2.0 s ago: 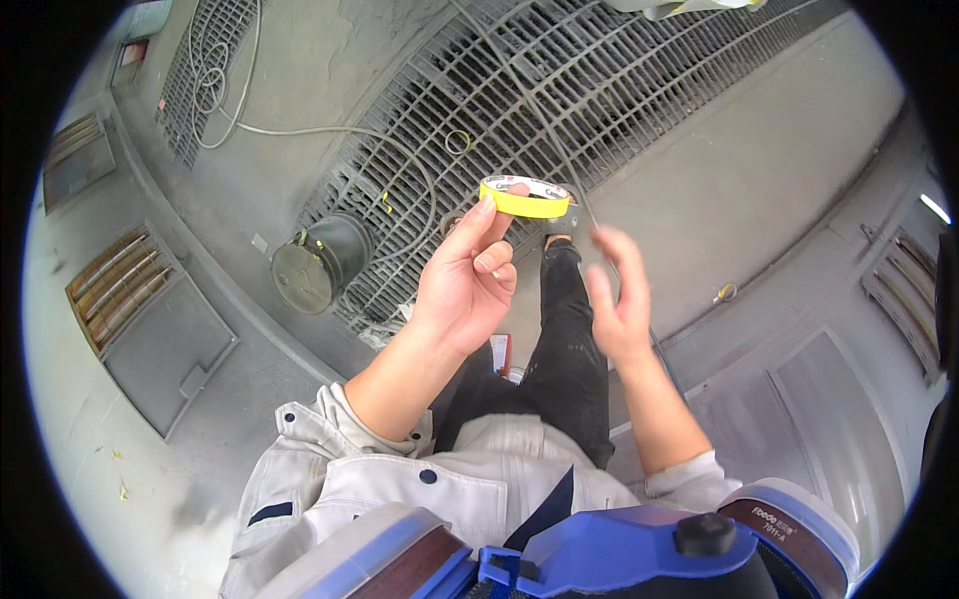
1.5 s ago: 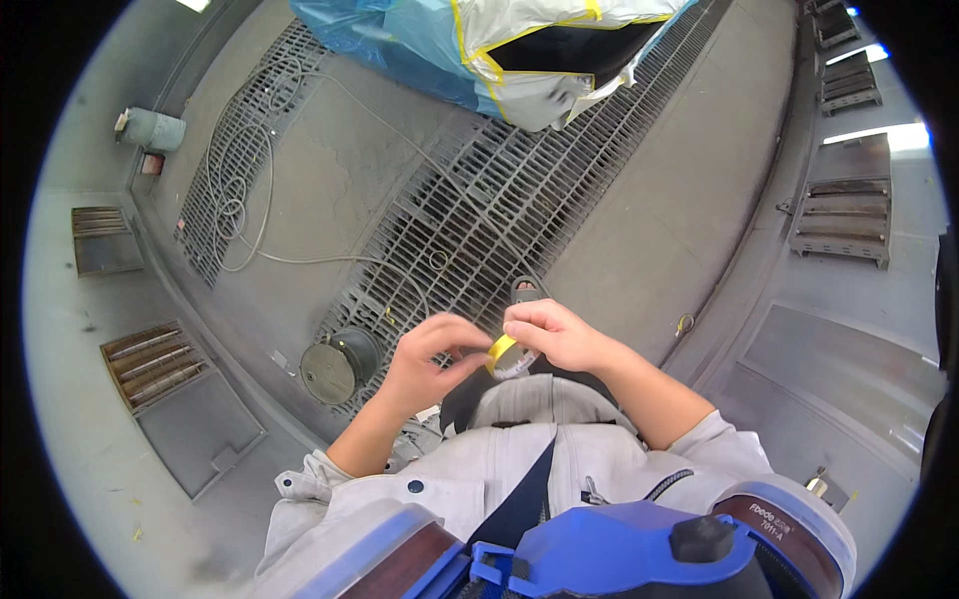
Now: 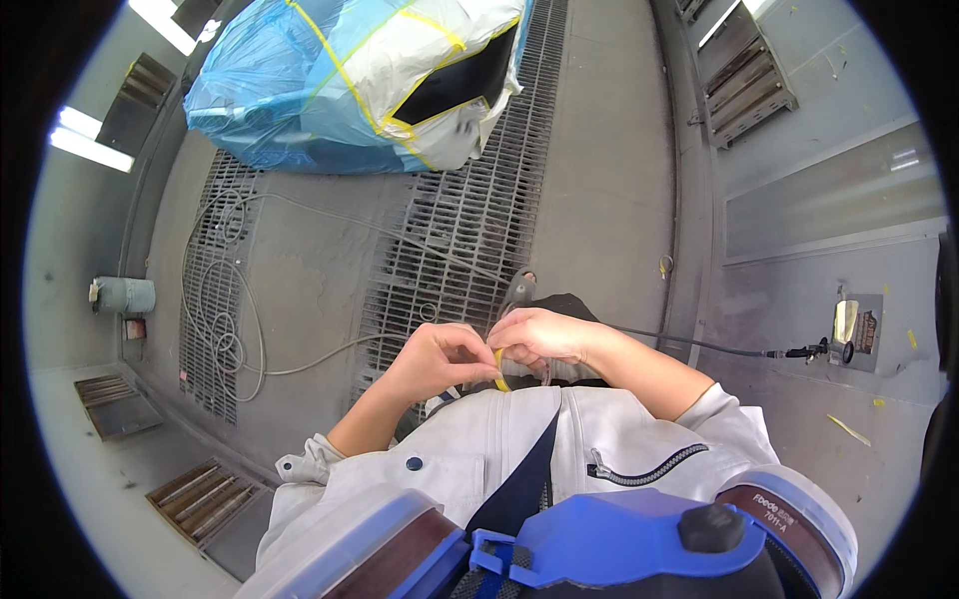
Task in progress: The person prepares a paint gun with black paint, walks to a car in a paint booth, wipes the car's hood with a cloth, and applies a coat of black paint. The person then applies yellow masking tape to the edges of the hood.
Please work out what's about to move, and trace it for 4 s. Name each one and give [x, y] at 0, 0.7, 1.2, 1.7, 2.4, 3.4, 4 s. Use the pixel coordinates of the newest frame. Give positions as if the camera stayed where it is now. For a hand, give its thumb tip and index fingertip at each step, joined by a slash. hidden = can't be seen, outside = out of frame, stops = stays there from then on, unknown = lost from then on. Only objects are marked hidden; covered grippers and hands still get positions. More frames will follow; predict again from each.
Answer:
yellow masking tape roll: [511, 368] [601, 213] [615, 129] [594, 105] [561, 124] [555, 93] [728, 37]
left hand: [490, 374]/[489, 365] [588, 216]/[585, 209] [606, 129]/[604, 127] [583, 100]/[581, 103] [553, 119]/[551, 120] [550, 95]/[547, 94] [578, 79]/[576, 79]
right hand: [491, 342]/[500, 357] [582, 196]/[593, 209] [599, 128]/[613, 127] [578, 110]/[583, 110] [545, 122]/[549, 122] [554, 89]/[557, 99] [727, 45]/[729, 43]

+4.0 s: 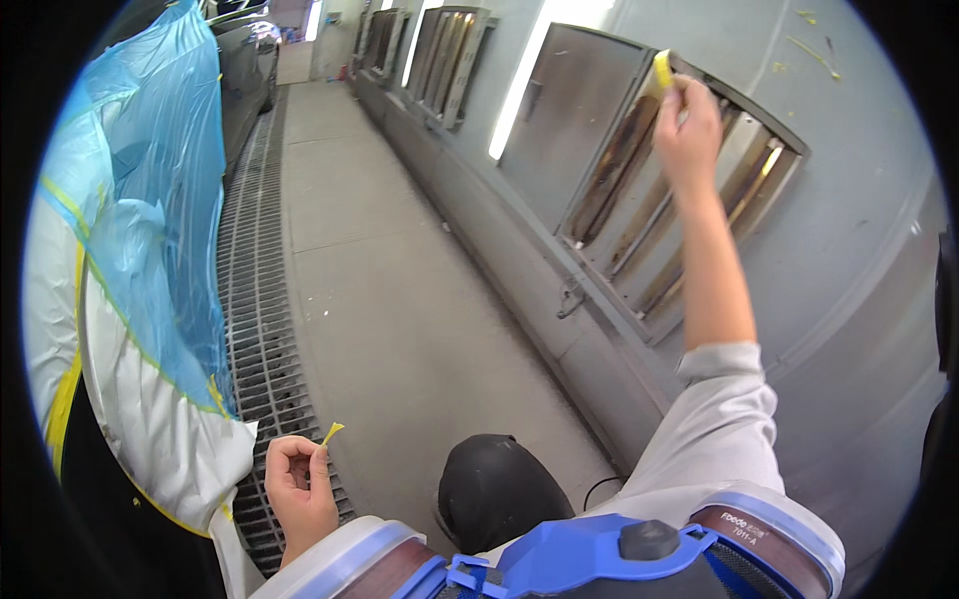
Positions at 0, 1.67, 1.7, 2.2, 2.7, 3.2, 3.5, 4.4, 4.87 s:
small piece of yellow tape: [333, 433] [278, 455] [278, 457] [267, 493] [249, 510] [220, 557] [214, 557] [224, 536] [210, 525]
left hand: [319, 450]/[313, 455] [270, 501]/[273, 496] [269, 501]/[272, 496] [271, 520]/[260, 511] [258, 538]/[247, 528] [231, 583]/[226, 578] [230, 587]/[222, 574] [233, 558]/[225, 558] [216, 556]/[214, 548]
right hand: [672, 97]/[670, 89] [279, 468]/[283, 465] [278, 467]/[282, 464] [275, 492]/[280, 484] [258, 510]/[251, 490] [232, 562]/[238, 538] [214, 549]/[227, 541] [238, 541]/[228, 532] [217, 512]/[224, 511]

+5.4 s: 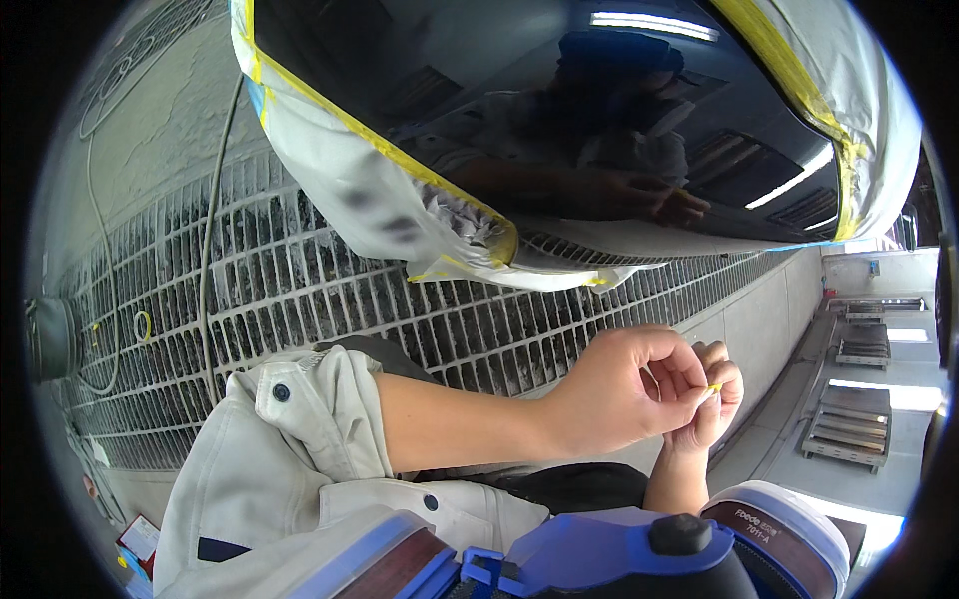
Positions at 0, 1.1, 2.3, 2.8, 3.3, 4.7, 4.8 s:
small piece of yellow tape: [713, 389] [695, 378] [679, 373] [675, 377] [629, 384] [682, 370] [717, 365]
left hand: [700, 405]/[695, 394] [671, 387]/[673, 374] [656, 382]/[664, 373] [652, 384]/[665, 372] [601, 391]/[613, 382] [640, 383]/[647, 376] [666, 390]/[675, 374]
right hand: [711, 392]/[696, 382] [677, 387]/[687, 375] [680, 381]/[695, 364] [680, 389]/[690, 385] [652, 395]/[657, 392] [682, 373]/[690, 368] [715, 370]/[723, 363]

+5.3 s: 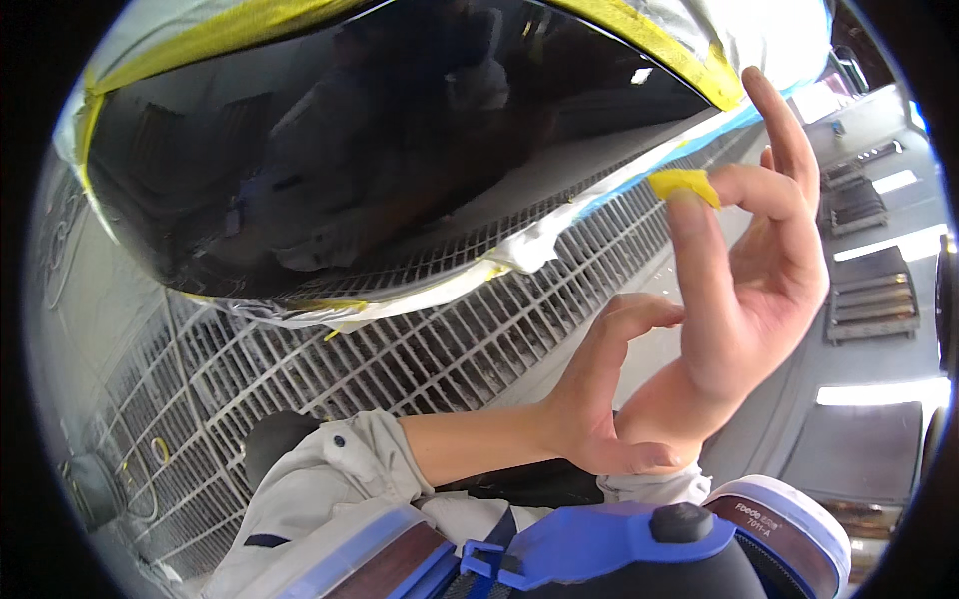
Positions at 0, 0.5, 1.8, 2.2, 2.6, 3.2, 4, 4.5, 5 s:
small piece of yellow tape: [683, 186] [630, 149] [618, 152] [617, 149] [613, 147] stops
left hand: [671, 455]/[667, 313] [684, 478]/[669, 303] [689, 425]/[637, 259] [689, 421]/[637, 262] [689, 419]/[634, 263] stops
right hand: [671, 208]/[690, 191] [633, 174]/[651, 159] [615, 175]/[635, 164] [615, 176]/[631, 165] [612, 174]/[630, 164] stops

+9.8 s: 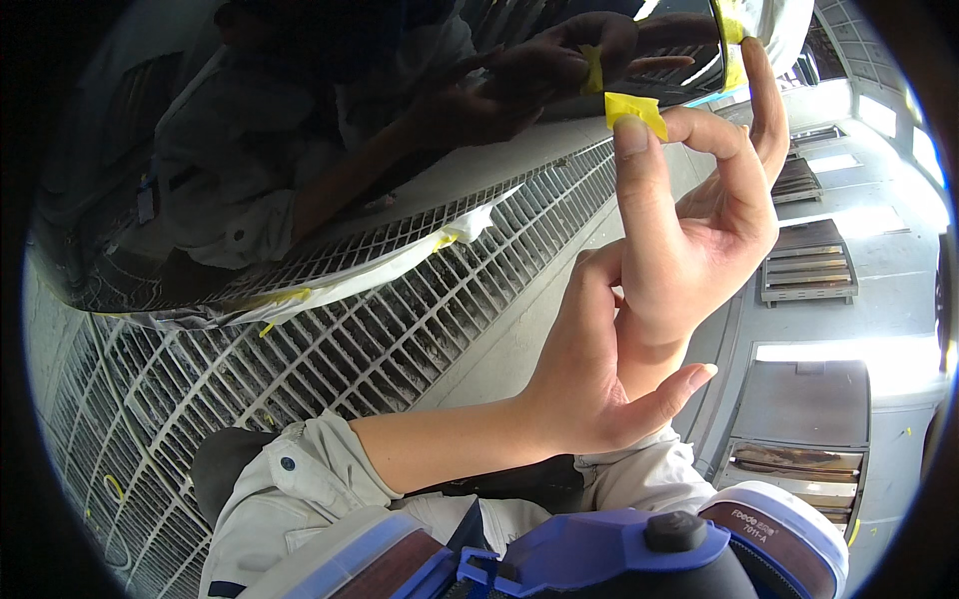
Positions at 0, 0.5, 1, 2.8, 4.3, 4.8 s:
small piece of yellow tape: [635, 114] [633, 115] [634, 113] [634, 115] [615, 301] [598, 301]
right hand: [628, 135]/[650, 128] [622, 139]/[646, 130] [625, 140]/[647, 132] [625, 140]/[650, 132] [614, 303]/[606, 303] [598, 301]/[587, 301]

